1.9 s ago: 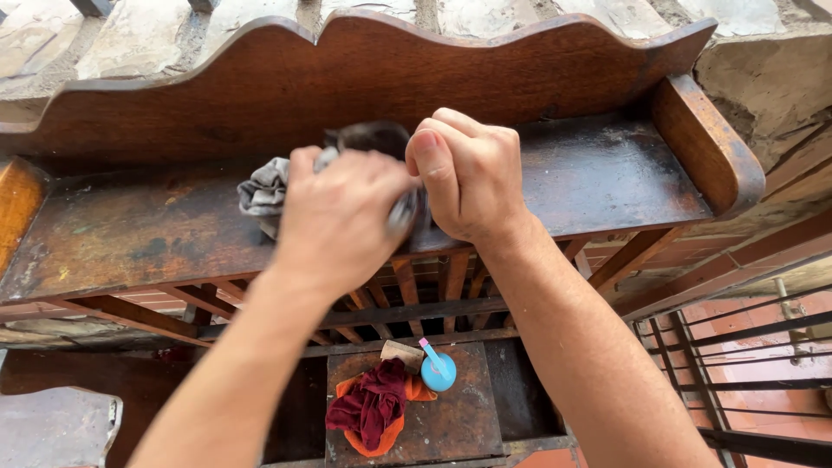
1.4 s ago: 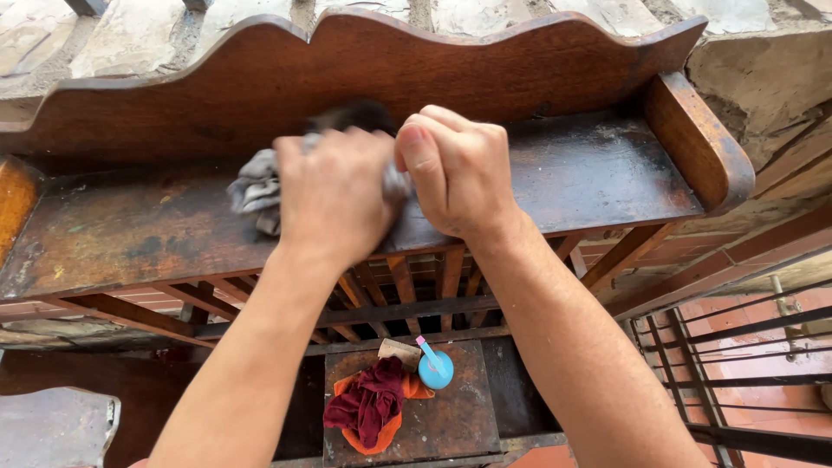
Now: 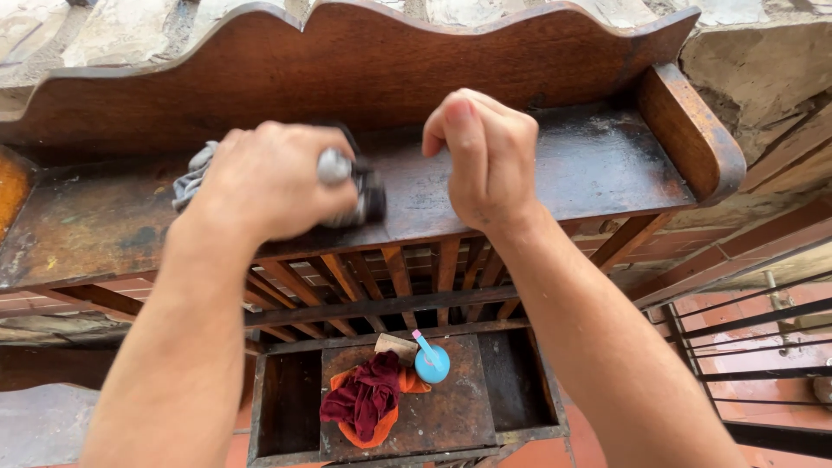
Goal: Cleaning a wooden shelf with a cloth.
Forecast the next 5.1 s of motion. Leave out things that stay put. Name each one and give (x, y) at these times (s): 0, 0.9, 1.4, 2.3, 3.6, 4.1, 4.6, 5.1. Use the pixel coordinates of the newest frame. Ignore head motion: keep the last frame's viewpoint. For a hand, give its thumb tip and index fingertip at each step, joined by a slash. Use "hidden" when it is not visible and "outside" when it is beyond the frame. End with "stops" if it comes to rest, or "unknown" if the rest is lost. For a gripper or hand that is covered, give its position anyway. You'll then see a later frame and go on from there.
stained grey cloth: (279, 182) (383, 154) (349, 155) (356, 192) (366, 154) (462, 166) (499, 136) (414, 124)
left hand: (355, 200)/(348, 174) (427, 164)/(419, 149) (408, 153)/(390, 136) (423, 223)/(416, 204) (435, 180)/(426, 163) (519, 208)/(515, 189) (546, 142)/(550, 139) (497, 92)/(484, 116)
right hand: (463, 100)/(439, 147) (562, 76)/(505, 131) (566, 83)/(506, 139) (570, 72)/(510, 135) (648, 65)/(577, 135) (672, 58)/(590, 129) (691, 64)/(603, 131) (746, 71)/(647, 125)

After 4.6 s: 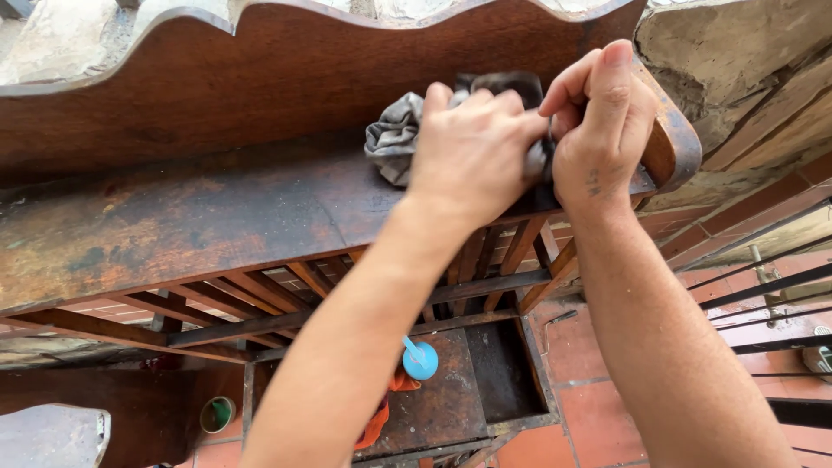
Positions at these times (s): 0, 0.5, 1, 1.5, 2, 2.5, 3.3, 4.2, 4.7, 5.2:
stained grey cloth: (455, 134) (372, 125) (480, 101) (353, 95) (480, 153) (496, 149) (452, 145) (180, 214) (144, 228) (55, 217)
left hand: (502, 139)/(507, 135) (454, 89)/(443, 114) (562, 76)/(556, 99) (466, 154)/(452, 143) (532, 193)/(534, 175) (551, 197)/(559, 176) (506, 194)/(505, 158) (241, 223)/(219, 196) (186, 248)/(167, 213) (95, 233)/(65, 210)
right hand: (632, 54)/(557, 125) (688, 58)/(602, 116) (724, 72)/(622, 113) (757, 93)/(633, 116) (756, 108)/(628, 103) (745, 112)/(646, 80) (575, 79)/(540, 97) (168, 179)/(192, 158) (173, 228)/(192, 199) (166, 234)/(198, 211)

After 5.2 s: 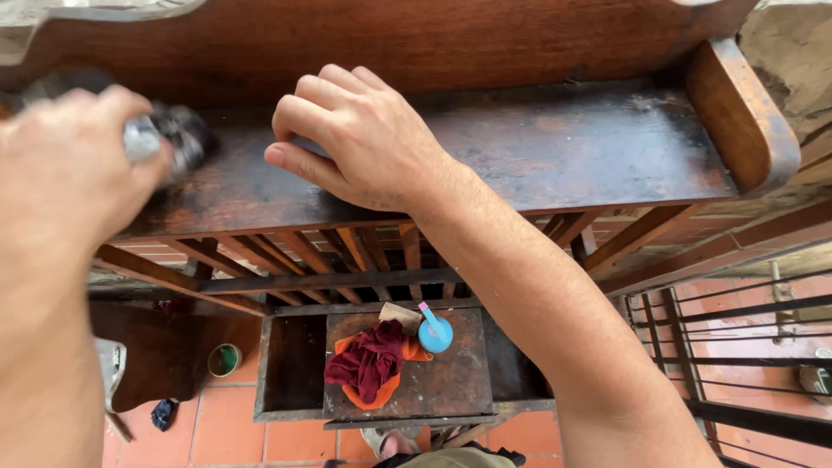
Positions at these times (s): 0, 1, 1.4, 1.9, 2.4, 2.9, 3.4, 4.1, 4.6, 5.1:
stained grey cloth: (130, 133) (24, 230) (28, 206) (58, 238) (61, 212) (64, 175) (88, 173) (168, 199) (177, 189) (224, 152)
left hand: (167, 155)/(138, 127) (74, 175)/(27, 197) (74, 182)/(63, 151) (78, 177)/(33, 169) unknown
right hand: (266, 156)/(296, 136) (272, 169)/(286, 148) (151, 194)/(127, 182) (158, 191)/(157, 178) (139, 129)/(122, 112) (178, 105)/(166, 86) (185, 113)/(196, 104) (220, 106)/(247, 111) (240, 82)/(275, 97) (299, 76)/(323, 98)

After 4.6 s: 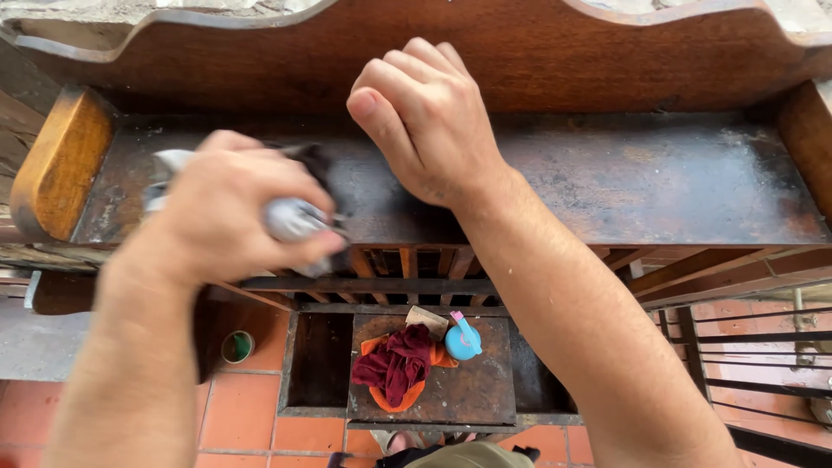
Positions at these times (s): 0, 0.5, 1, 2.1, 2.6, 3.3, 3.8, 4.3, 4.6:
stained grey cloth: (260, 202) (304, 163) (320, 155) (385, 167) (462, 166) (405, 164) (466, 187) (444, 148) (363, 138)
left hand: (345, 231)/(321, 205) (389, 157)/(345, 133) (398, 156)/(367, 128) (466, 208)/(456, 188) (520, 201)/(517, 175) (464, 230)/(467, 198) (499, 245)/(526, 200) (501, 169)/(491, 138) (453, 122)/(414, 101)
right hand: (347, 100)/(372, 114) (409, 98)/(422, 118) (419, 121)/(429, 123) (487, 181)/(470, 142) (559, 115)/(565, 134) (595, 131)/(551, 114) (608, 132)/(556, 104) (617, 106)/(562, 106) (618, 114)/(562, 102)

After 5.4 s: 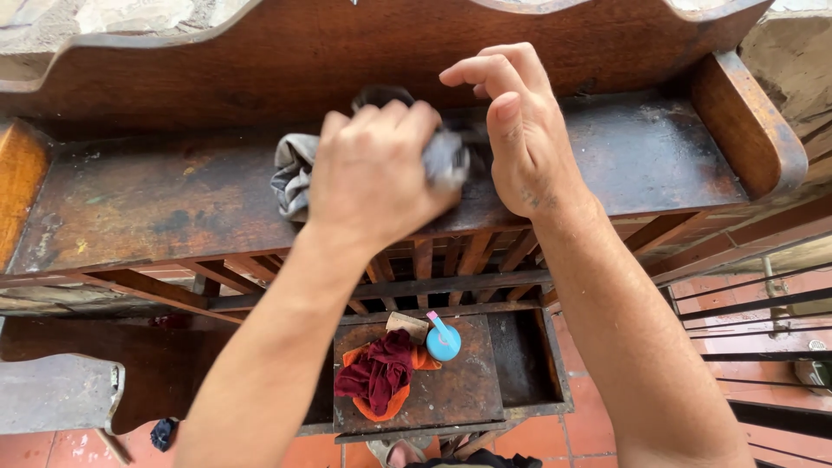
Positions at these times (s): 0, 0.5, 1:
stained grey cloth: (370, 159) (368, 147) (336, 146)
left hand: (440, 157)/(412, 135) (439, 130)/(423, 107) (416, 128)/(396, 111)
right hand: (511, 104)/(451, 76) (515, 111)/(446, 78) (548, 112)/(462, 67)

